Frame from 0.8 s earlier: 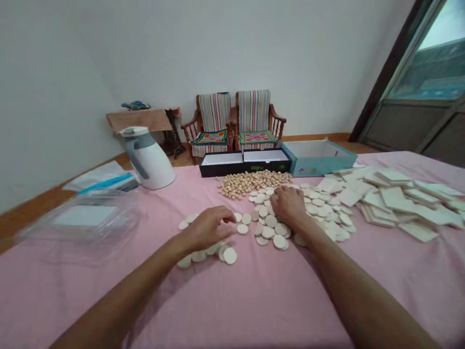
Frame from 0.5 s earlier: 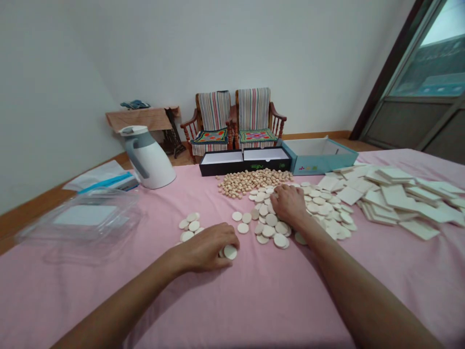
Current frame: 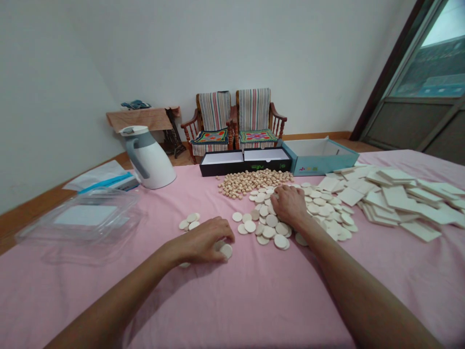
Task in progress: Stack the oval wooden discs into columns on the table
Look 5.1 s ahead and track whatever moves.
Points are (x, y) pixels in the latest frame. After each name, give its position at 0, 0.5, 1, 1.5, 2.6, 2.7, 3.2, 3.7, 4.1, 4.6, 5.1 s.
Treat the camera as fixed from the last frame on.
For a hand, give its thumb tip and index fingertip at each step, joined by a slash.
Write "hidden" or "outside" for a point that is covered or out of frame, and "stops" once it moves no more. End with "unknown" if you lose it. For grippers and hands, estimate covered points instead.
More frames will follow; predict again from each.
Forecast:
oval wooden disc: (226, 251) (234, 234) hidden hidden hidden hidden hidden hidden hidden hidden hidden
oval wooden disc: hidden hidden (222, 245) (234, 244) stops
oval wooden disc: hidden hidden (211, 247) (221, 245) stops
left hand: (225, 256)/(235, 245) (232, 239)/(236, 240) (200, 267)/(217, 229) (211, 232)/(217, 227) (222, 226)/(227, 221) (223, 225)/(227, 221) (231, 216)/(234, 208) (198, 221)/(197, 216) (186, 229)/(192, 219) (193, 229)/(193, 229) (214, 191)/(215, 188)

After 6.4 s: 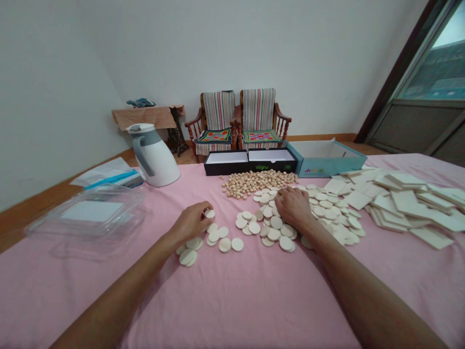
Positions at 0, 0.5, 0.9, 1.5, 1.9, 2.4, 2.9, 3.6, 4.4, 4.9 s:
oval wooden disc: (237, 244) (237, 244) (237, 244) (237, 244) (237, 244) (236, 245) (243, 216) hidden hidden hidden
oval wooden disc: (210, 213) (217, 216) (237, 213) hidden hidden hidden hidden hidden hidden hidden
oval wooden disc: (222, 233) (222, 233) (222, 233) (225, 235) (238, 225) hidden hidden hidden hidden hidden
left hand: (210, 219)/(213, 214) (217, 222)/(220, 217) (240, 216)/(243, 213) (221, 240)/(232, 233) (224, 233)/(228, 232) (235, 251)/(240, 244) (241, 222)/(247, 215) (217, 251)/(218, 252) (211, 253)/(215, 257) (232, 227)/(240, 225)

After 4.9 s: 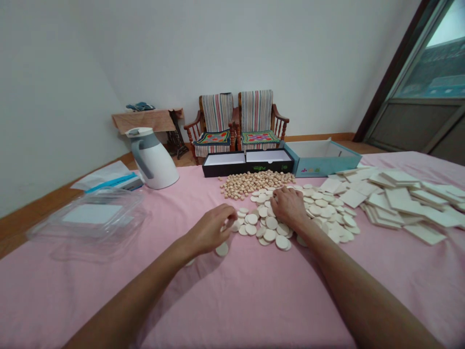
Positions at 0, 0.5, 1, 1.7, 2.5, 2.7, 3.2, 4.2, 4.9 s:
left hand: (229, 227)/(236, 225) (202, 208)/(207, 206) (199, 211)/(201, 211) stops
right hand: (273, 197)/(275, 196) (272, 193)/(275, 194) (223, 250)/(220, 248) (227, 254)/(224, 253) (218, 233)/(217, 230) (218, 230)/(217, 227) (225, 218)/(216, 214) (208, 238)/(197, 232) (231, 217)/(226, 211)

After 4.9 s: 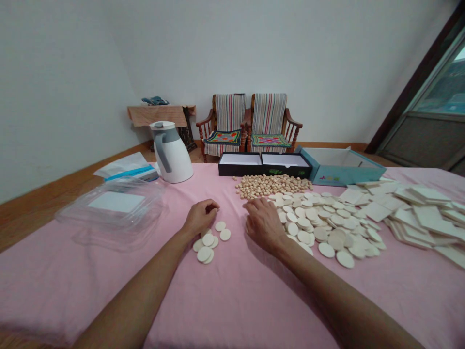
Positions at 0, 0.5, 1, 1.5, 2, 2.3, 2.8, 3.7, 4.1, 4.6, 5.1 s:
left hand: (217, 211)/(220, 210) (216, 211)/(220, 210) (217, 210)/(220, 210) (216, 207)/(217, 207) (212, 201)/(212, 202) stops
right hand: (251, 217)/(245, 210) (229, 239)/(229, 242) (241, 228)/(228, 218) (232, 232)/(231, 236) (222, 250)/(211, 234) (209, 266)/(199, 259) (229, 249)/(224, 242) (238, 233)/(229, 230) (247, 226)/(246, 222) (221, 258)/(222, 252) (246, 225)/(244, 220)

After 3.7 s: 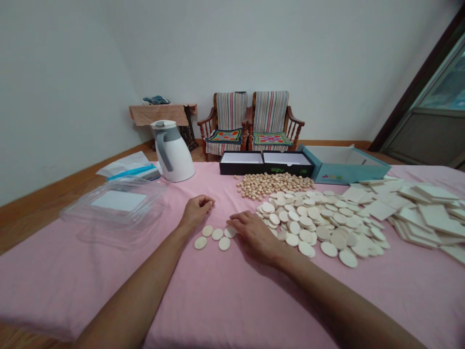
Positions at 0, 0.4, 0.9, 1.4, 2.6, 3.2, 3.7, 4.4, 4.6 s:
left hand: (215, 203)/(215, 203) (215, 203)/(215, 203) (215, 204)/(215, 203) (215, 203)/(215, 203) (215, 203)/(215, 202) (214, 200)/(212, 200) (208, 198)/(206, 198) stops
right hand: (239, 232)/(230, 228) (249, 224)/(247, 221) (222, 256)/(224, 250) (248, 223)/(246, 219) (235, 227)/(226, 216) (211, 257)/(212, 240) (200, 251)/(198, 247) (233, 234)/(223, 222) (212, 270)/(197, 253)

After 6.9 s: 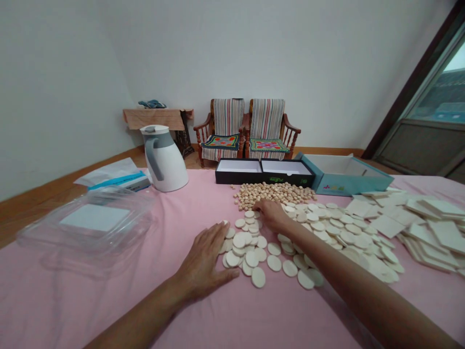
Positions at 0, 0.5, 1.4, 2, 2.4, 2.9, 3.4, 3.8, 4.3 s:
right hand: (262, 212)/(255, 214) (252, 196)/(248, 198) (259, 200)/(251, 200) (263, 203)/(259, 204) (228, 206)/(223, 203) (251, 190)/(248, 192) (274, 209)/(267, 211) (272, 222)/(280, 212) (268, 234)/(262, 228)

